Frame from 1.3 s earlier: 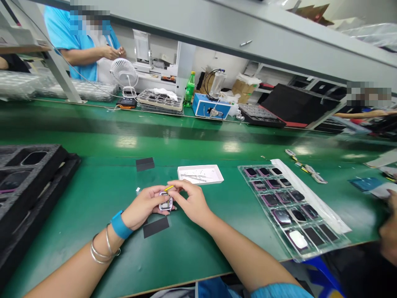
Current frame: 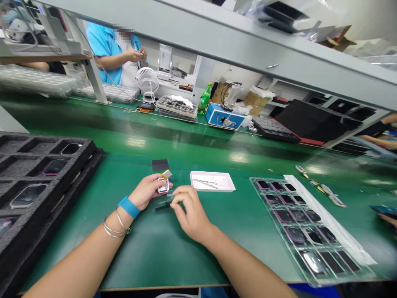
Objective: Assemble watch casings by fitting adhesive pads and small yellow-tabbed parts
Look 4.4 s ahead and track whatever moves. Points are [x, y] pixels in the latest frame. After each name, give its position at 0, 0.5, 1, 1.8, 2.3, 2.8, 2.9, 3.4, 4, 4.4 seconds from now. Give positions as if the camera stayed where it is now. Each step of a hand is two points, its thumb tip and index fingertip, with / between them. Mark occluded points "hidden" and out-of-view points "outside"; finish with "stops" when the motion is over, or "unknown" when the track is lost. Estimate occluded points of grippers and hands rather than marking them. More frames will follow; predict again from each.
purple watch casing with yellow-tabbed battery: [163, 185] [176, 194] [175, 194] [177, 195] [180, 194] [179, 192] [178, 191] [182, 191] [168, 178] [158, 176]
clear adhesive backing film with black pad: [164, 205] [169, 226] stops
left hand: [170, 181]/[170, 179] [181, 190]/[179, 189] [181, 190]/[180, 189] [181, 191]/[181, 188] [183, 198]/[183, 187] [177, 194]/[181, 184] [175, 190]/[180, 181] [181, 191]/[183, 182] [172, 183]/[166, 167] [165, 178]/[158, 166]
right hand: [173, 203]/[171, 206] [177, 195]/[180, 193] [175, 194]/[178, 193] [181, 186]/[180, 185] [182, 186]/[180, 186] [181, 192]/[175, 194] [181, 193]/[175, 194] [178, 196]/[177, 180] [190, 180]/[190, 176] [189, 183]/[187, 178]

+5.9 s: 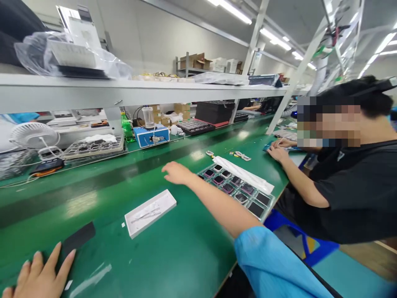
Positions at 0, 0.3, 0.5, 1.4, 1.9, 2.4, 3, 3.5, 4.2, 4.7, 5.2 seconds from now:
watch casing with yellow-tabbed battery: [210, 154] [201, 161] [192, 168] [98, 243] [86, 282] [73, 292] [71, 288] [69, 282] [80, 280] [81, 278] [84, 290]
right hand: [166, 177]/[163, 173] [199, 155]/[202, 153] unknown

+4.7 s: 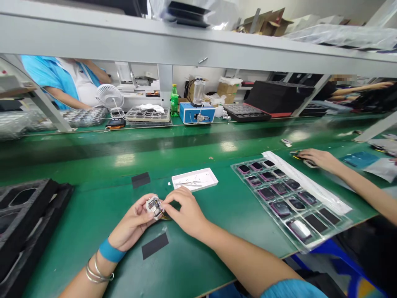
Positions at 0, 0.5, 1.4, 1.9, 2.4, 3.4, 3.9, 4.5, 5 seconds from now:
watch casing with yellow-tabbed battery: [155, 208] [159, 216] [158, 219] [156, 215] [145, 206] [155, 218] stops
left hand: [156, 213]/[157, 197] [160, 219]/[163, 203] [158, 225]/[163, 208] [154, 221]/[159, 204] [145, 212]/[148, 196] [153, 222]/[161, 205] [164, 216]/[167, 205] [163, 209]/[164, 206] [164, 214]/[162, 205]
right hand: [163, 204]/[164, 208] [160, 208]/[158, 211] [157, 217]/[159, 217] [160, 212]/[159, 202] [160, 216]/[159, 211] [163, 207]/[156, 203] [161, 204]/[158, 201] stops

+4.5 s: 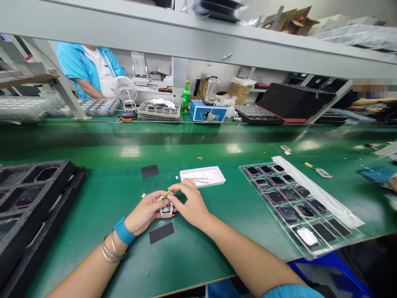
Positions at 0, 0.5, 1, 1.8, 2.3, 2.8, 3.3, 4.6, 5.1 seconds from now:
watch casing with yellow-tabbed battery: [166, 206] [164, 206] [164, 206] [156, 213] [156, 213] [157, 203] [159, 204] [160, 203] [162, 204]
left hand: [172, 200]/[172, 197] [173, 204]/[171, 197] [171, 199]/[170, 196] [163, 211]/[167, 206] [161, 211]/[166, 205] [164, 195]/[162, 194] [167, 197]/[164, 198] [168, 197]/[165, 198] [171, 200]/[169, 199]
right hand: [170, 195]/[168, 191] [169, 194]/[167, 191] [170, 193]/[168, 186] [171, 224]/[170, 224] [177, 227]/[173, 231] [164, 200]/[168, 201] [166, 203]/[167, 199] [167, 192]/[167, 193] [168, 194]/[166, 196]

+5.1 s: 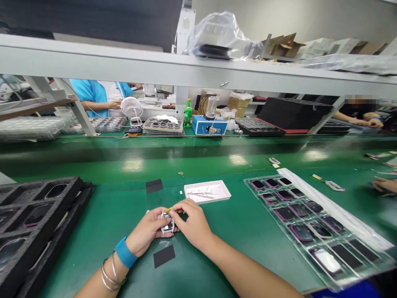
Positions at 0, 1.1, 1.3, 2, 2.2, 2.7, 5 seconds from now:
watch casing with yellow-tabbed battery: [167, 223] [170, 214] [170, 213] [169, 213] [169, 214] [98, 242] hidden
watch casing with yellow-tabbed battery: [274, 162] [274, 162] [274, 162] [274, 162] [274, 162] hidden [209, 161]
left hand: [176, 218]/[174, 217] [172, 213]/[176, 204] [168, 207]/[175, 202] [170, 211]/[175, 201] [173, 215]/[177, 206] [90, 248]/[100, 217] [113, 230]/[118, 210]
right hand: [173, 211]/[171, 214] [173, 221]/[167, 205] [171, 217]/[165, 204] [173, 219]/[170, 197] [170, 221]/[167, 202] [173, 213]/[173, 198] [203, 166]/[205, 157]

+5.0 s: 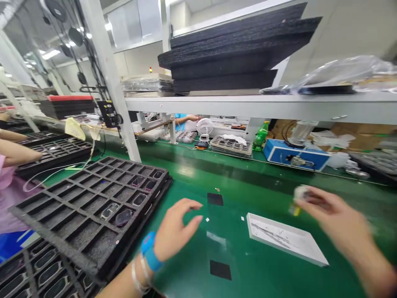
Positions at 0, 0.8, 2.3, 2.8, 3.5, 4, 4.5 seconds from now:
watch casing with yellow-tabbed battery: [301, 195] [239, 222] [239, 228] [239, 223] [245, 240] [244, 240] [238, 235]
left hand: [197, 214]/[200, 203] [232, 229]/[234, 214] [233, 237]/[234, 219] [230, 230]/[230, 214] [234, 241]/[239, 233] [238, 242]/[242, 236] [239, 238]/[238, 233]
right hand: [284, 200]/[287, 190] [236, 232]/[236, 230] [240, 234]/[238, 235] [233, 237]/[236, 224] [241, 233]/[237, 224] [241, 233]/[233, 223] [242, 228]/[241, 219]

